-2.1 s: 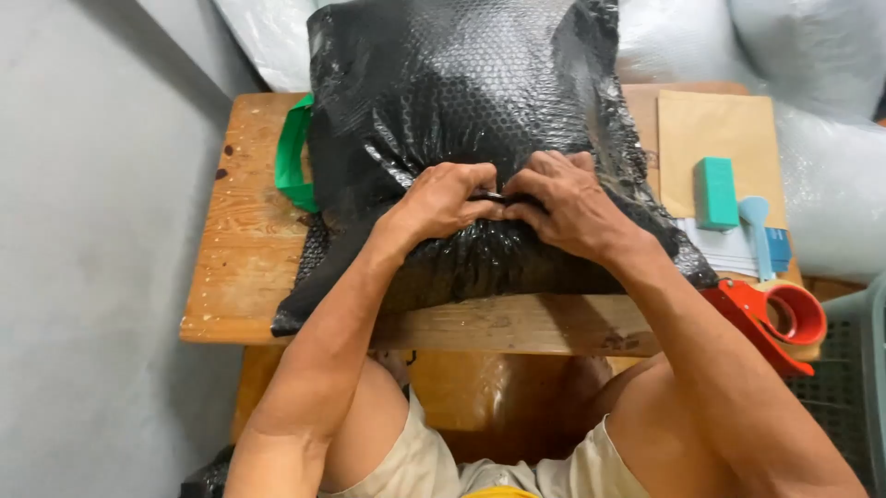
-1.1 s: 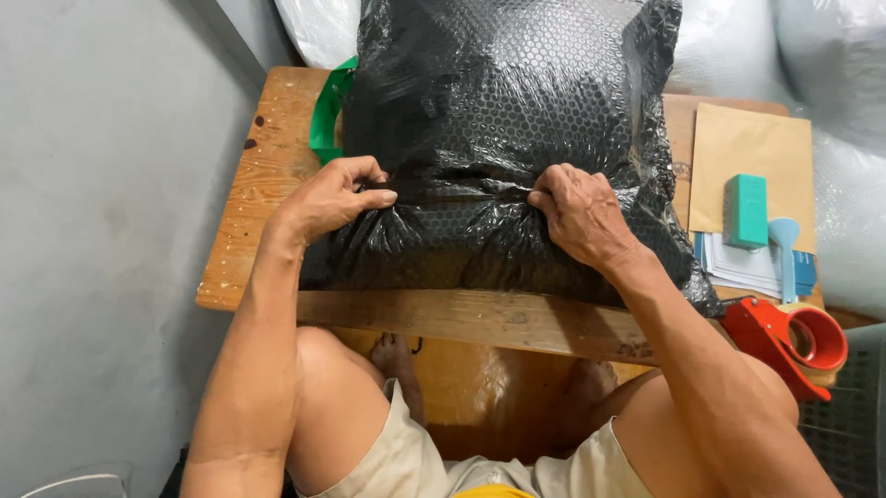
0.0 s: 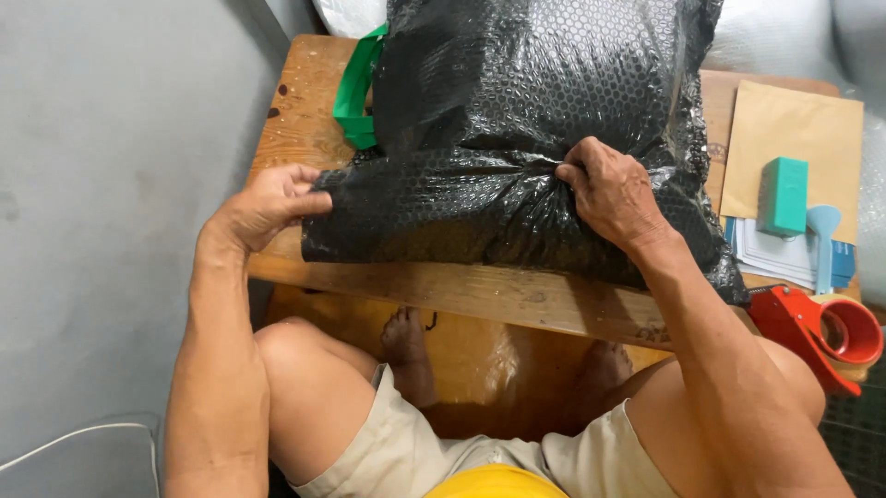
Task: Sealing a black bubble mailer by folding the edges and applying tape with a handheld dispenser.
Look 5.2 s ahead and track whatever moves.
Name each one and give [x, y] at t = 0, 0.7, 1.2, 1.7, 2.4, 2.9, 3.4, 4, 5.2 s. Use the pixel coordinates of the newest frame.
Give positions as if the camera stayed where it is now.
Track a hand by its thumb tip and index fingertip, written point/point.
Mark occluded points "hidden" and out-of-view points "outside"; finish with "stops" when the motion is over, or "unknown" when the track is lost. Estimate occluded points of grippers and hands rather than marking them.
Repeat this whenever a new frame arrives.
red tape dispenser: [820, 332] [820, 332] [820, 332] [820, 332] [820, 332] [800, 313] outside [622, 161] [581, 176]
left hand: [339, 205]/[331, 180] [320, 231]/[325, 206] [367, 108]/[358, 113] [530, 168]/[527, 156] [528, 162]/[518, 160] [529, 152]/[516, 150] [532, 149]/[518, 149] [529, 147]/[531, 130] [566, 107]/[559, 52]
right hand: [557, 167]/[573, 164] [560, 163]/[579, 161] [553, 164]/[570, 162] [552, 164]/[572, 157] [614, 156]/[648, 137] [770, 337]/[806, 320] [861, 226]/[855, 189] [605, 168]/[588, 165] [563, 190]/[566, 192]

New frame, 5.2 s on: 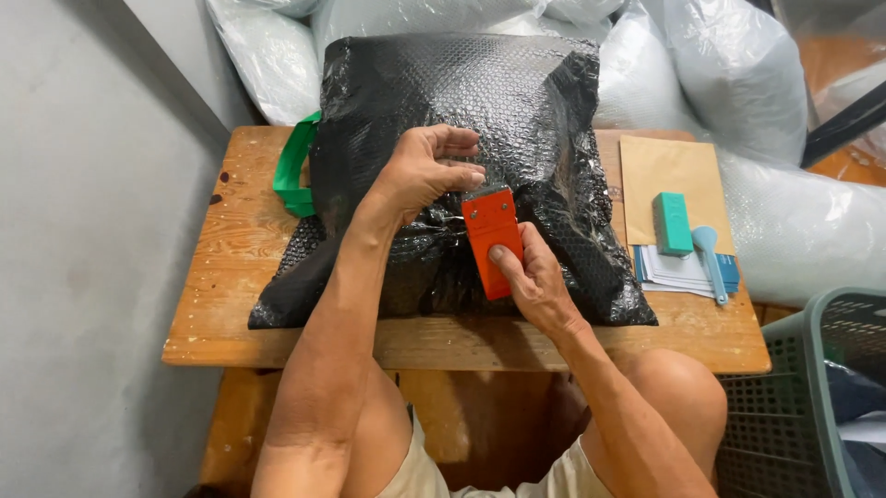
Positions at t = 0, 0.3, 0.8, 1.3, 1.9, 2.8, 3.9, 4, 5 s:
red tape dispenser: [493, 241] [499, 239] [497, 240] [494, 241] [502, 228] [502, 231] [517, 229] stops
left hand: [482, 179]/[472, 134] [477, 153]/[464, 157] [490, 176]/[477, 156] [488, 178]/[474, 139] [495, 148]/[486, 121] [486, 119]/[475, 102] [529, 222]/[535, 211] stops
right hand: [490, 249]/[493, 250] [497, 247]/[500, 250] [494, 247]/[498, 253] [487, 248]/[493, 251] [470, 253]/[501, 245] [477, 256]/[499, 241] [480, 238]/[498, 238] stops

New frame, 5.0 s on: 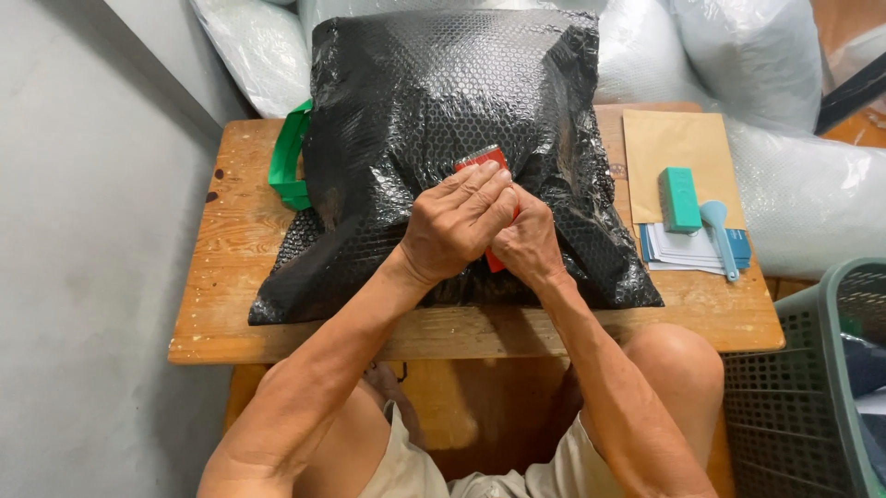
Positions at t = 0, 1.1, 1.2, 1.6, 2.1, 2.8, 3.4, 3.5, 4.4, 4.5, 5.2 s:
red tape dispenser: [494, 203] [503, 175] [495, 175] [509, 191] [715, 245] [704, 286] stops
strip of clear tape: hidden hidden hidden hidden hidden hidden [452, 172] [458, 173] [463, 176] [464, 174] [473, 179]
left hand: [509, 197]/[511, 190] [582, 280]/[595, 267] [516, 212]/[518, 210] [460, 230]/[456, 133] [461, 216]/[432, 129] [474, 225]/[427, 131] [340, 133]/[388, 112] [350, 131]/[405, 116] [454, 156]/[430, 124] [447, 151]/[428, 123] [473, 206]/[461, 130]
right hand: [465, 219]/[483, 220] [475, 188]/[499, 199] [492, 181]/[499, 200] [485, 199]/[501, 195] [685, 258]/[724, 257] [559, 209]/[559, 186] [488, 168]/[473, 164] [486, 171]/[470, 167] [479, 181]/[475, 181] [479, 178]/[482, 170] [479, 181]/[480, 192]

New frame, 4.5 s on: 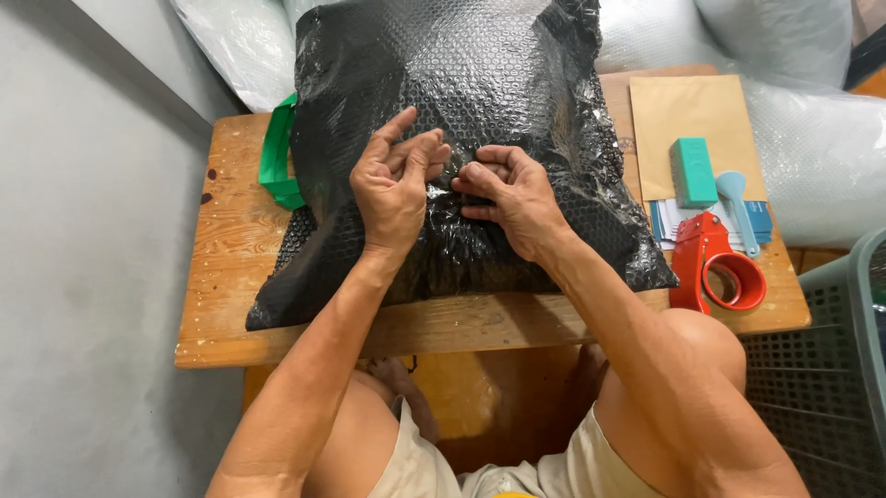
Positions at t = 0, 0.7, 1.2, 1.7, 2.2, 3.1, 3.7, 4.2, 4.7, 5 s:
black bubble mailer: [451, 138] [451, 138] [451, 138] [450, 134] [441, 139] [435, 138] [427, 136] [419, 138] stops
strip of clear tape: [453, 160] [462, 165] [458, 151] [466, 134] [553, 113] [471, 180] [467, 186] [463, 180] [459, 172] [454, 177]
left hand: [433, 137]/[413, 110] [461, 193]/[446, 114] [475, 171]/[431, 109] [455, 198]/[446, 179] [453, 193]/[447, 184] [445, 191]/[445, 179] [447, 188]/[436, 176] stops
right hand: [469, 164]/[473, 156] [469, 167]/[471, 179] [468, 158]/[470, 166] [479, 145]/[478, 153] [562, 99]/[569, 104] [486, 176]/[505, 175] [478, 183]/[485, 177] [470, 170]/[482, 164] [470, 179]/[485, 149] [455, 197]/[495, 96]

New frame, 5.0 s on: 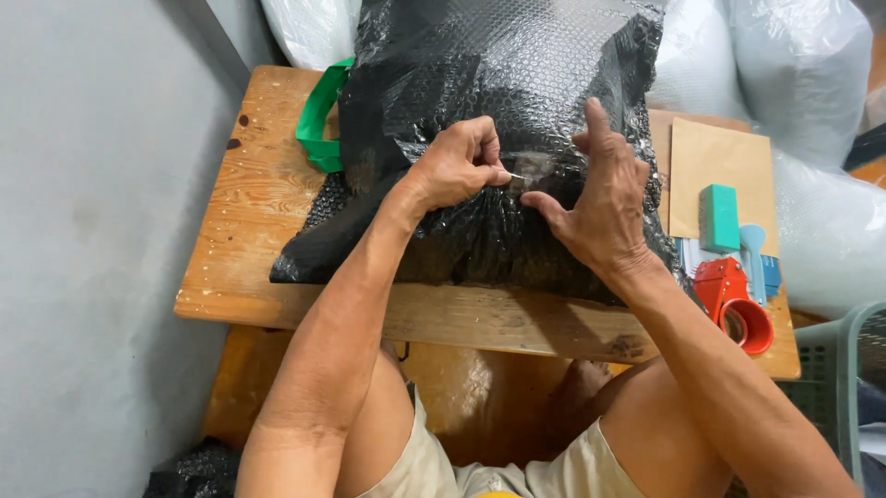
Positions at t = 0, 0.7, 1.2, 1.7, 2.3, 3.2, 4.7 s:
black bubble mailer: [493, 133] [513, 139] [518, 141] [515, 144] [509, 141] [502, 142] [509, 136]
left hand: [503, 178]/[492, 166] [519, 188]/[514, 156] [517, 186]/[509, 145] [515, 196]/[515, 176] [511, 191]/[504, 183] [511, 178]/[495, 181] [506, 194]/[507, 175]
right hand: [519, 192]/[594, 99] [538, 187]/[581, 124] [538, 182]/[577, 140] [538, 188]/[571, 152] [526, 191]/[566, 155] [518, 183]/[566, 149] [524, 179]/[567, 147]

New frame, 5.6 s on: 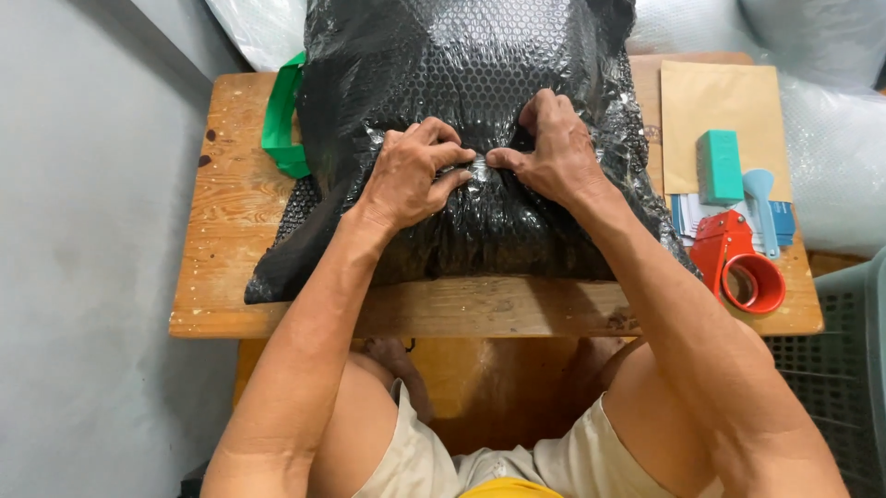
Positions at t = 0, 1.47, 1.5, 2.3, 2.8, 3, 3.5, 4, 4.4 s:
black bubble mailer: [465, 118] [463, 112] [464, 112] [450, 115] [443, 122] [445, 122] [453, 118] stops
left hand: [464, 176]/[474, 158] [342, 139]/[340, 137] [338, 147]/[339, 149] [272, 158]/[263, 156] [276, 203]/[275, 172] [284, 218]/[275, 195] [284, 202]/[270, 191] [277, 185]/[263, 189] [282, 258]/[266, 192]
right hand: [487, 159]/[526, 123] [499, 161]/[516, 137] [500, 161]/[516, 135] [497, 161]/[511, 135] [414, 176]/[410, 156] [416, 177]/[412, 159] [416, 171]/[422, 155] [422, 152]/[436, 149] [424, 149]/[438, 149]

